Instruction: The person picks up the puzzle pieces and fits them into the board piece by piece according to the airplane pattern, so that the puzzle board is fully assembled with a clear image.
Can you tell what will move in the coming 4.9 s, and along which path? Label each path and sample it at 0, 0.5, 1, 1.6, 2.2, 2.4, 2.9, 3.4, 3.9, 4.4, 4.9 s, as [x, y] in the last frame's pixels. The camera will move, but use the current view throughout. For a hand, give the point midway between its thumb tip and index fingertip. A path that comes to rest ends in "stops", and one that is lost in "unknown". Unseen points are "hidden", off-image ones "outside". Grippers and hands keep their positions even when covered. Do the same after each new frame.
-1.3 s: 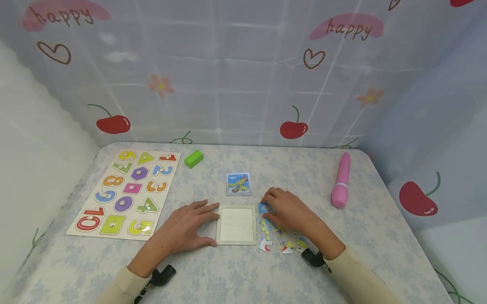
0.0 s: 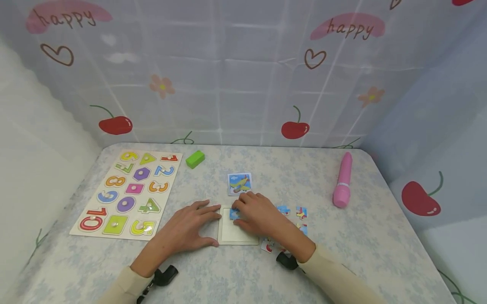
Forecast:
blue sky edge puzzle piece: [284, 210] [284, 210] [284, 210] [284, 210] [284, 210] [284, 210] [284, 210] [282, 209] [282, 210] [279, 209] [267, 206]
right hand: [236, 216] [230, 216] [229, 216] [231, 216] [253, 207] [260, 206] [274, 207] [285, 209] [286, 211] [283, 211] [270, 208]

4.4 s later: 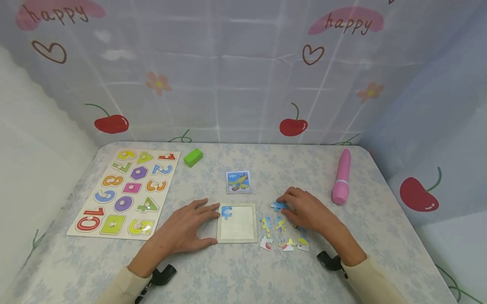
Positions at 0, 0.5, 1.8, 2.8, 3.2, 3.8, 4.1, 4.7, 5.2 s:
blue sky edge puzzle piece: [278, 207] [266, 204] [236, 211] stops
right hand: [282, 208] [269, 206] [241, 212] [240, 213] [239, 213] [250, 207] [258, 205] [275, 204] [287, 204]

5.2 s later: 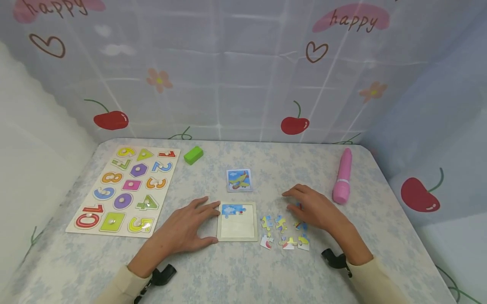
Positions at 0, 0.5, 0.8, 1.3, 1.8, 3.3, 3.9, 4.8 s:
puzzle piece with red airplane tail: [301, 208] [301, 208] [301, 206] [301, 207] [302, 208] [276, 207] [263, 208] [250, 208]
right hand: [288, 203] [296, 205] [299, 208] [302, 211] [302, 210] [276, 211] [263, 211] [251, 212]

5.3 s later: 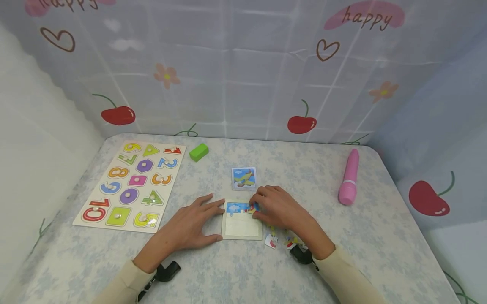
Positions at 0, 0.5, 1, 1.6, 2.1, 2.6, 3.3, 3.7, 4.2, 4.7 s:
right hand: [255, 211] [254, 212] [255, 213] [267, 209] [273, 214] [273, 223] [271, 224] stops

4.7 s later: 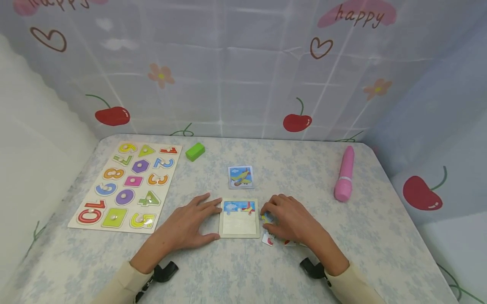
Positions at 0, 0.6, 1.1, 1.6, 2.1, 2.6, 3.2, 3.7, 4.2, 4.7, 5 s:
blue and yellow edge puzzle piece: [266, 218] [265, 217] [257, 217] [245, 216] [235, 217] [230, 217] stops
right hand: [265, 223] [265, 222] [256, 220] [245, 219] [236, 221] [232, 222] [233, 220] [235, 220] [245, 215] [263, 210] [273, 209]

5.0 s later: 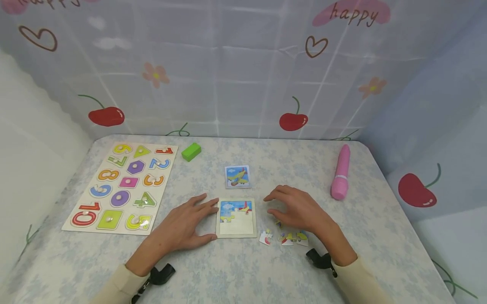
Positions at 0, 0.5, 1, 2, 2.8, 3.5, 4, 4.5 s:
puzzle piece with yellow airplane body: [280, 222] [280, 222] [280, 222] [280, 219] [271, 214] [258, 212] [250, 215] [242, 216]
right hand: [269, 209] [278, 212] [280, 219] [281, 222] [272, 217] [259, 215] [250, 217] [242, 219]

